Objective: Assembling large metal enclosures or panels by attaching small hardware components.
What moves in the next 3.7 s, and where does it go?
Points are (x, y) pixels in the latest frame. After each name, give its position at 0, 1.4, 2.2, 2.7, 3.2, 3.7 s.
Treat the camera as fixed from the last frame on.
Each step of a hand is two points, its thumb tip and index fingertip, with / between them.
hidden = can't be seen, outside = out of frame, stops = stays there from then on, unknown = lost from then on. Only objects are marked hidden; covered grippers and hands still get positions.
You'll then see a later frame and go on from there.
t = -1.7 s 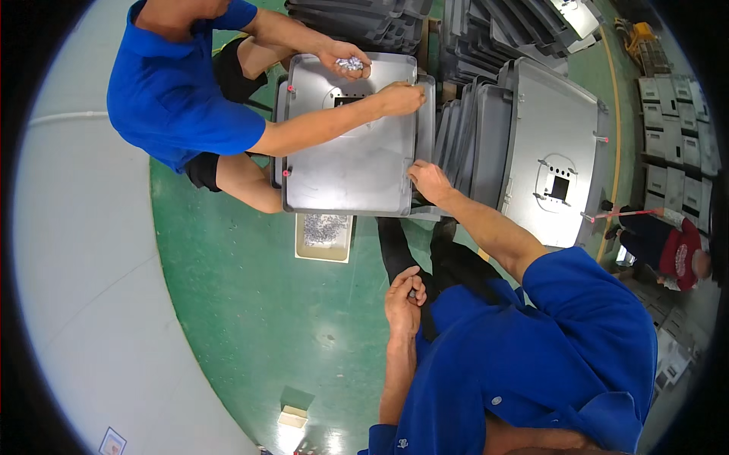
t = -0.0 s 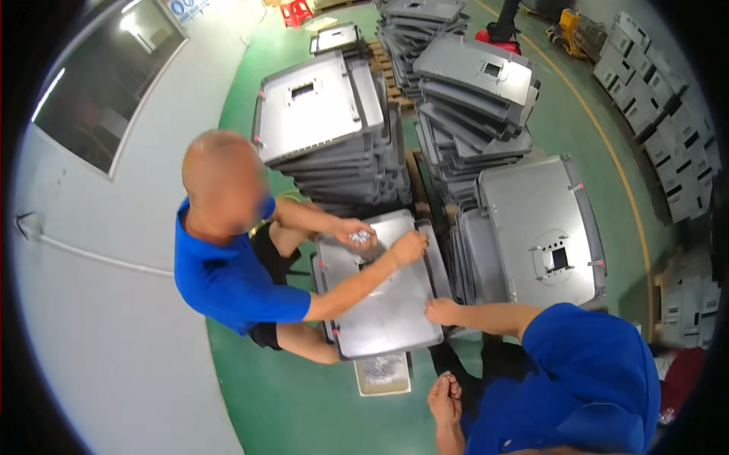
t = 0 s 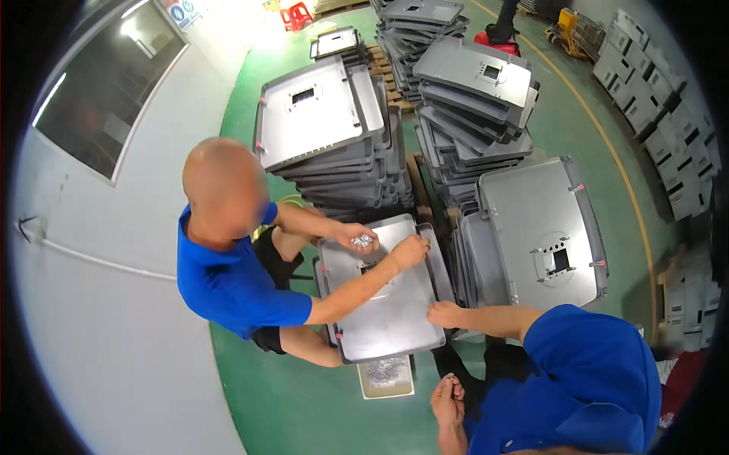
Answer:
handful of small metal fasteners: (453, 390) (452, 362) (456, 361) hidden hidden hidden
small metal hinge pin: hidden (450, 349) (450, 351) (446, 320) (438, 316) hidden
left hand: (447, 380)/(451, 374) (447, 357)/(452, 356) (456, 356)/(459, 358) (438, 329)/(429, 323) (445, 323)/(438, 316) (443, 323)/(440, 318)
right hand: (435, 318)/(436, 316) (454, 348)/(453, 347) (452, 350)/(449, 350) (452, 318)/(449, 316) (442, 312)/(441, 311) (443, 319)/(441, 316)

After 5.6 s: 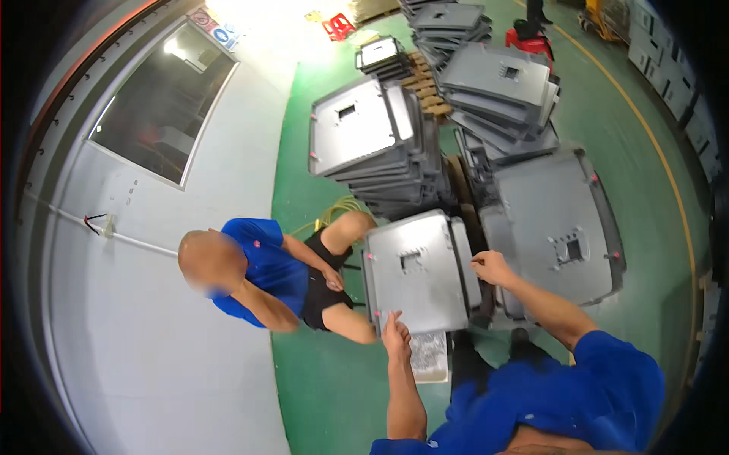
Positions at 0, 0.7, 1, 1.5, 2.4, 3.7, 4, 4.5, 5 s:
gray metal panel with square cutout: (353, 125) (353, 125) (362, 126) (368, 152) (393, 259) (409, 280) (410, 279) (409, 276) (406, 274)
left hand: (392, 316)/(404, 315) (328, 158)/(338, 171) (346, 159)/(341, 165) (341, 188)/(338, 193) (386, 314)/(392, 319) (436, 330)/(435, 338) (440, 327)/(437, 336) (436, 322)/(440, 331) (425, 317)/(429, 329)
right hand: (474, 264)/(474, 261) (396, 139)/(408, 147) (401, 132)/(410, 141) (399, 145)/(410, 147) (447, 214)/(454, 218) (436, 233)/(442, 233) (436, 232)/(441, 230) (450, 237)/(442, 224) (428, 306)/(423, 296)

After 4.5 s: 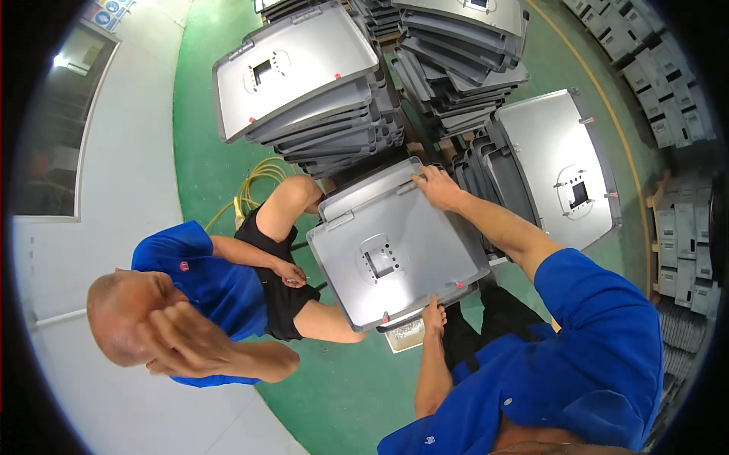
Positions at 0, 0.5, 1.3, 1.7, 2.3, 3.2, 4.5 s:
handful of small metal fasteners: hidden hidden (513, 334) hidden hidden hidden (486, 346)
left hand: (433, 293)/(440, 301) (439, 300)/(450, 312) (498, 320)/(512, 311) (510, 324)/(520, 316) (519, 318)/(523, 326) (491, 318)/(496, 324) (486, 338)/(487, 331)
right hand: (430, 190)/(416, 175) (454, 292)/(441, 280) (524, 329)/(519, 323) (532, 333)/(527, 328) (534, 319)/(530, 314) (503, 318)/(498, 315) (474, 245)/(471, 243)

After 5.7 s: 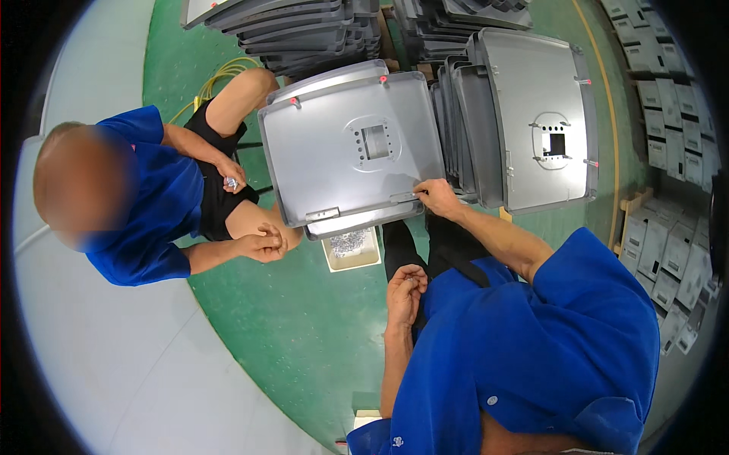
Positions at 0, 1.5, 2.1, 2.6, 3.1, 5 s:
handful of small metal fasteners: (413, 290) (397, 271) (401, 274) hidden hidden hidden
left hand: (416, 280)/(419, 269) (363, 260)/(397, 244) (368, 258)/(397, 246) (390, 255)/(401, 271) (387, 257)/(397, 273) (378, 252)/(385, 266)
right hand: (420, 194)/(417, 190) (402, 254)/(391, 248) (407, 278)/(401, 270) (413, 191)/(411, 188) (411, 201)/(410, 197) (407, 212)/(409, 209)

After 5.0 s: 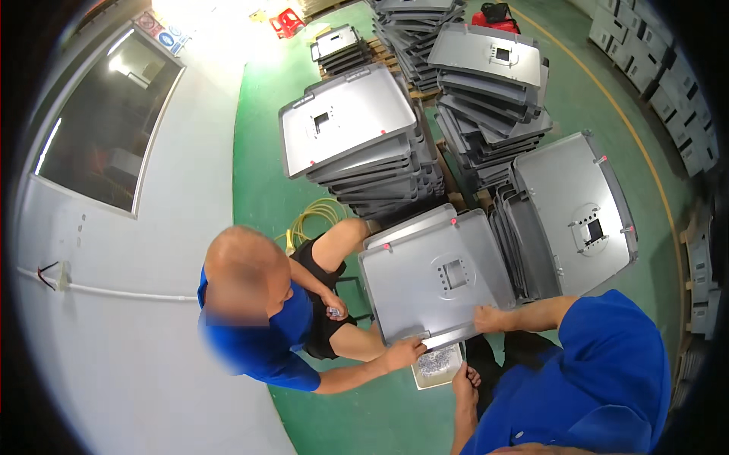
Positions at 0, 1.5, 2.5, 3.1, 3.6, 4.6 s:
left hand: (463, 362)/(469, 372) (471, 343)/(474, 344) (470, 352)/(475, 354) (469, 358)/(473, 362) (485, 373)/(485, 379) (504, 393)/(501, 400)
right hand: (485, 328)/(487, 324) (482, 306)/(480, 304) (489, 319)/(489, 316) (483, 328)/(477, 321) (541, 332)/(539, 333) (564, 302)/(565, 288)

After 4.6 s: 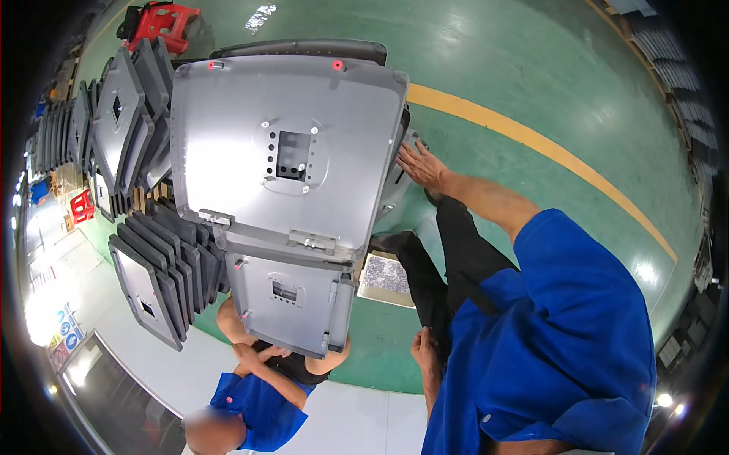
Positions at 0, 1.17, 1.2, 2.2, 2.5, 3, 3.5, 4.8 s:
gray metal panel with square cutout: (395, 182) (395, 182) (395, 182) (422, 164) (414, 192) (465, 206) (614, 170) (281, 171)
left hand: (425, 327)/(430, 331) (427, 325)/(432, 329) (427, 325)/(432, 329) (439, 320)/(445, 325) (434, 318)/(441, 321) (438, 293)/(438, 290) (433, 252)/(460, 248) (235, 268)/(254, 251)
right hand: (410, 170)/(396, 156) (416, 161)/(406, 144) (415, 160)/(405, 144) (422, 165)/(420, 159) (430, 185)/(426, 177) (530, 180)/(524, 173) unknown

